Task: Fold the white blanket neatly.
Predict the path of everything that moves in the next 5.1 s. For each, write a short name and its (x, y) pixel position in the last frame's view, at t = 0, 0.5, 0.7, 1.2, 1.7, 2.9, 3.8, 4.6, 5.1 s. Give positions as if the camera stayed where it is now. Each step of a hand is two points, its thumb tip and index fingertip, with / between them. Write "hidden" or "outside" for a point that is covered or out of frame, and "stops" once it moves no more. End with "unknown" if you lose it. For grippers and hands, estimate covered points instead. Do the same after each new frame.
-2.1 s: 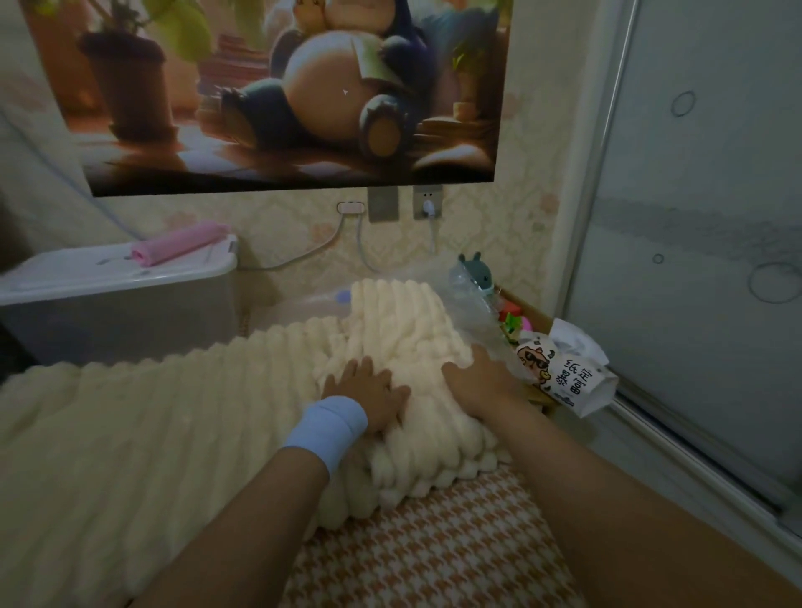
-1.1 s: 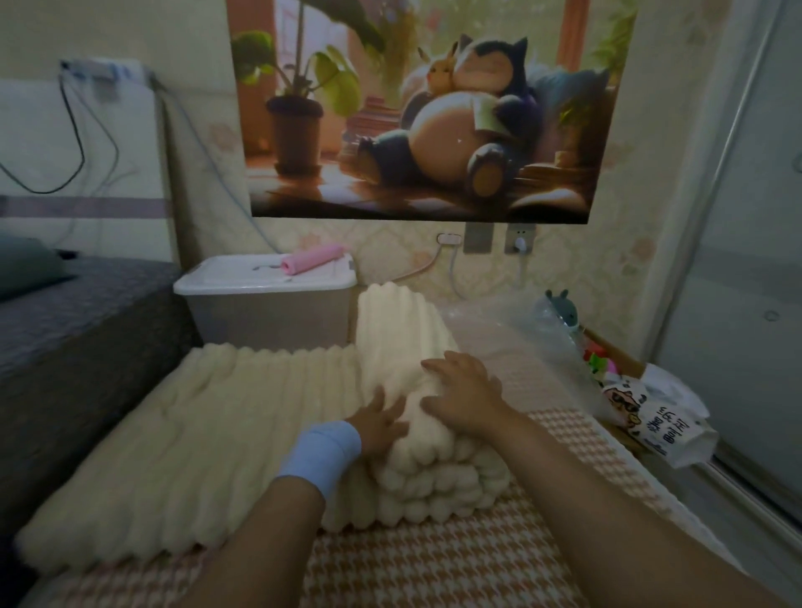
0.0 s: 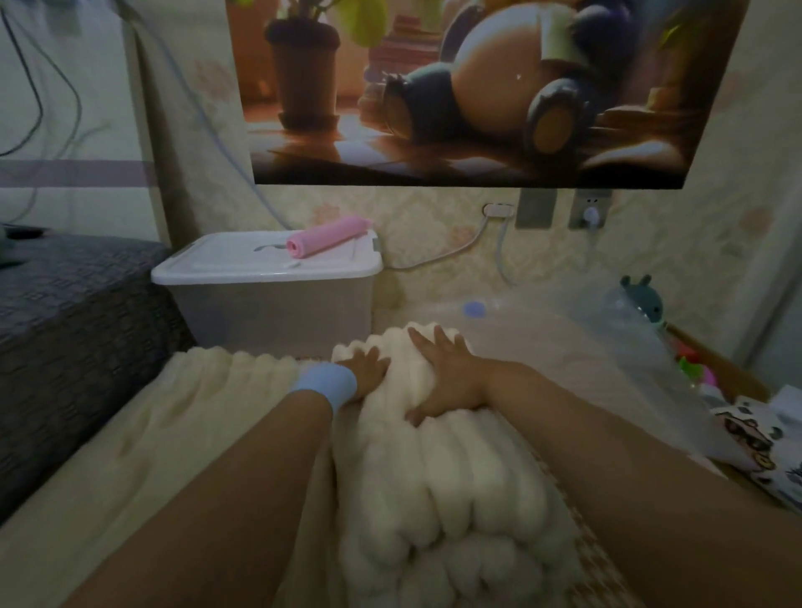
white ribbed blanket: (370, 470) (351, 482) (336, 471) (333, 487) (333, 466) (359, 546) (229, 552) (259, 530) (276, 549)
left hand: (386, 359)/(375, 343) (397, 396)/(380, 371) (438, 490)/(404, 417) (486, 553)/(431, 453) (374, 501)/(368, 444) (366, 536)/(321, 412) (205, 544)/(198, 452) (249, 548)/(232, 448) (256, 532)/(166, 501)
right hand: (408, 425)/(410, 328) (420, 409)/(430, 344) (433, 460)/(421, 404) (485, 461)/(499, 415) (486, 429)/(481, 442) (406, 431)/(427, 419) (296, 467)/(305, 407) (230, 551)/(288, 451) (354, 542)/(395, 500)

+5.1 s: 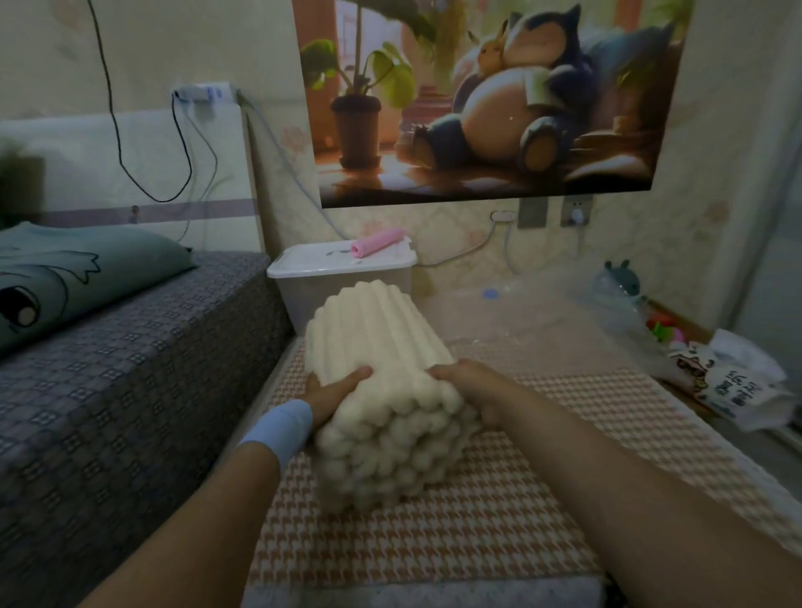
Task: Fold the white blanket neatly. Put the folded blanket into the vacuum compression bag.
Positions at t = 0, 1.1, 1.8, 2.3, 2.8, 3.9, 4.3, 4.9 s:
white ribbed blanket: (380, 386) (444, 371) (562, 392) (572, 406) (575, 408) (627, 406) (630, 405) (650, 399)
left hand: (375, 365)/(317, 376) (411, 456)/(426, 360) (546, 403)/(524, 330) (500, 372)/(489, 360) (505, 368)/(484, 339) (561, 382)/(524, 345) (551, 370)/(534, 357) (430, 364)/(433, 339)
right hand: (419, 370)/(436, 373) (426, 429)/(441, 364) (663, 436)/(623, 366) (530, 375)/(529, 333) (519, 381)/(521, 340) (597, 358)/(602, 339) (545, 368)/(552, 344) (456, 338)/(460, 329)

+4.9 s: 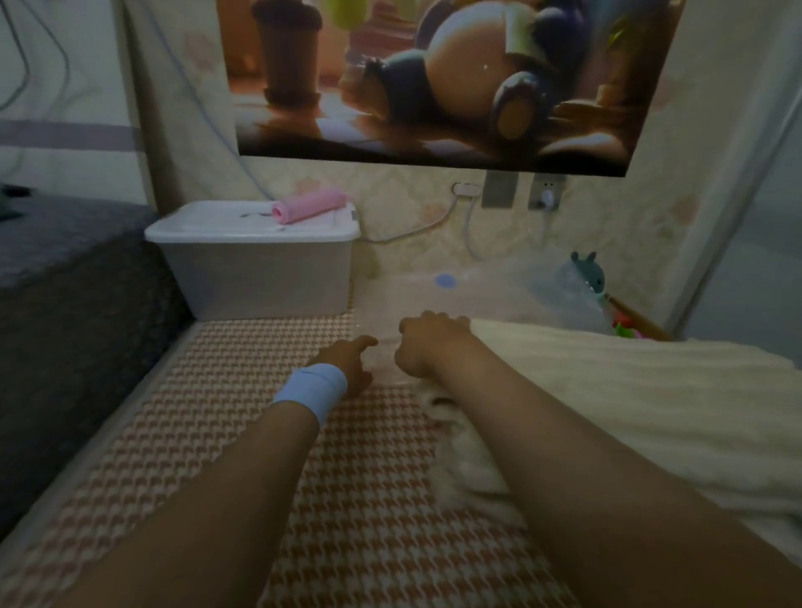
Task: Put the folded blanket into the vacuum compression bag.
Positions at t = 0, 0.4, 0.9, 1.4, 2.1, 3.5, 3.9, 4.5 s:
clear vacuum bag with blue valve: (476, 303) (468, 305) (499, 292) (531, 256) (606, 323) (393, 492) (401, 499) (401, 489)
left hand: (368, 372)/(373, 338) (383, 345)/(382, 351) (416, 258)/(423, 253) (382, 199)/(391, 193) (425, 410)/(471, 329) (505, 448)/(456, 384) (496, 522)/(485, 434) (141, 440)/(80, 439)
right hand: (403, 344)/(409, 328) (406, 356)/(409, 335) (479, 352)/(493, 351) (507, 263)/(495, 250) (499, 377)/(475, 357) (502, 410)/(501, 419) (511, 432)/(513, 396) (251, 507)/(251, 437)

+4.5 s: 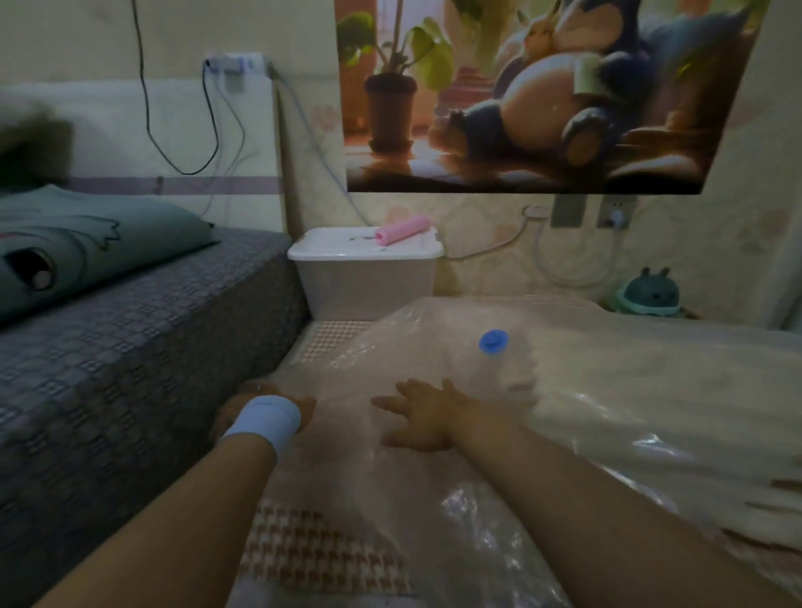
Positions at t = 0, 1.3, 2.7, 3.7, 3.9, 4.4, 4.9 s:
clear vacuum bag with blue valve: (489, 420) (517, 371) (458, 406) (388, 337) (385, 282) (367, 309) (379, 320)
left hand: (312, 387)/(272, 385) (423, 427)/(401, 339) (290, 418)/(258, 404) (318, 253)/(330, 231) (272, 193)/(289, 152) (401, 324)/(393, 305) (520, 415)/(494, 339)
right hand: (382, 435)/(376, 394) (410, 380)/(434, 332) (400, 444)/(392, 402) (409, 215)/(410, 205) (377, 213)/(399, 145) (451, 341)/(474, 328) (516, 375)/(507, 344)

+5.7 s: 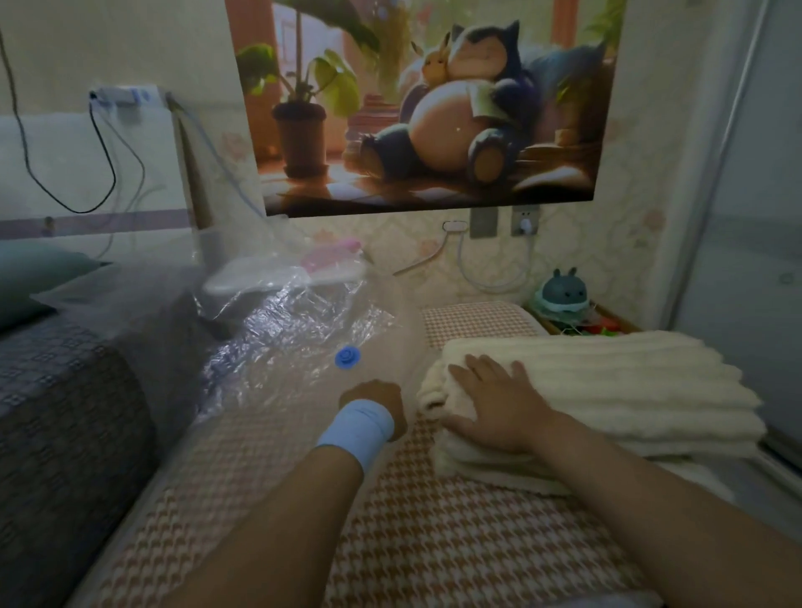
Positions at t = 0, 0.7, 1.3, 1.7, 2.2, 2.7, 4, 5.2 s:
white ribbed blanket: (589, 404) (596, 404) (603, 411) (662, 420) (689, 469) (631, 453) (631, 453) (667, 473)
clear vacuum bag with blue valve: (257, 370) (282, 365) (282, 365) (282, 365) (282, 365) (271, 368) (254, 368) (269, 395)
left hand: (396, 422)/(388, 407) (466, 370)/(447, 344) (487, 384)/(453, 385) (514, 376)/(489, 367) (518, 428)/(512, 391) (389, 472)/(370, 452) (309, 399)/(340, 373) (412, 413)/(442, 382)
right hand: (437, 413)/(452, 358) (497, 423)/(493, 348) (492, 466)/(488, 383) (544, 434)/(534, 371) (512, 397)/(506, 354) (421, 385)/(408, 372) (410, 449)/(389, 393) (508, 542)/(497, 430)

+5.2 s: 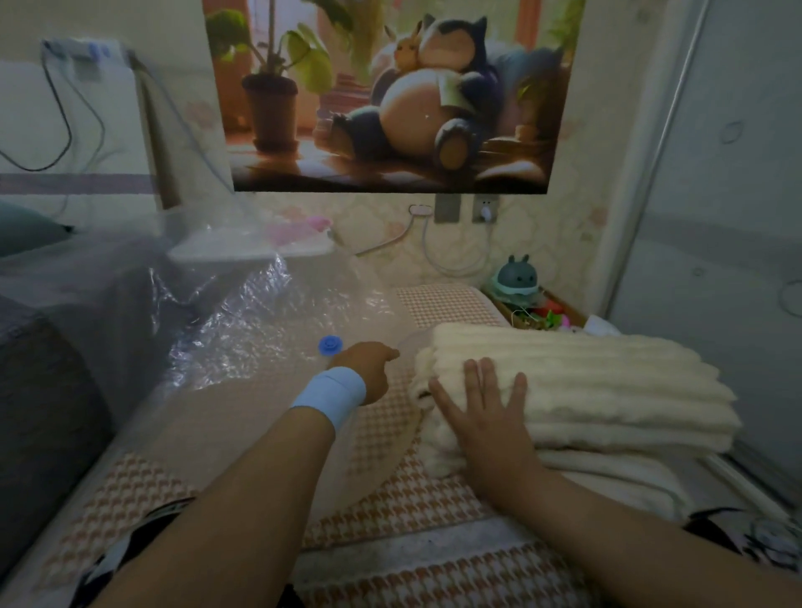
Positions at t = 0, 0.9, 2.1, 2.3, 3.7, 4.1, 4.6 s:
white ribbed blanket: (570, 407) (567, 343) (486, 407) (488, 403) (453, 362) (407, 388) (401, 389)
clear vacuum bag with blue valve: (238, 351) (249, 346) (222, 346) (226, 344) (219, 332) (212, 332) (229, 335)
left hand: (370, 369)/(399, 345) (381, 367)/(396, 347) (406, 345)/(387, 332) (404, 324)/(384, 325) (336, 353)/(363, 301) (339, 359)/(346, 325) (391, 349)/(383, 315)
right hand: (449, 475)/(444, 384) (473, 322)/(477, 294) (424, 355)/(425, 332) (423, 358)/(423, 332) (396, 335)/(399, 315) (362, 364)/(350, 353) (425, 346)/(430, 346)

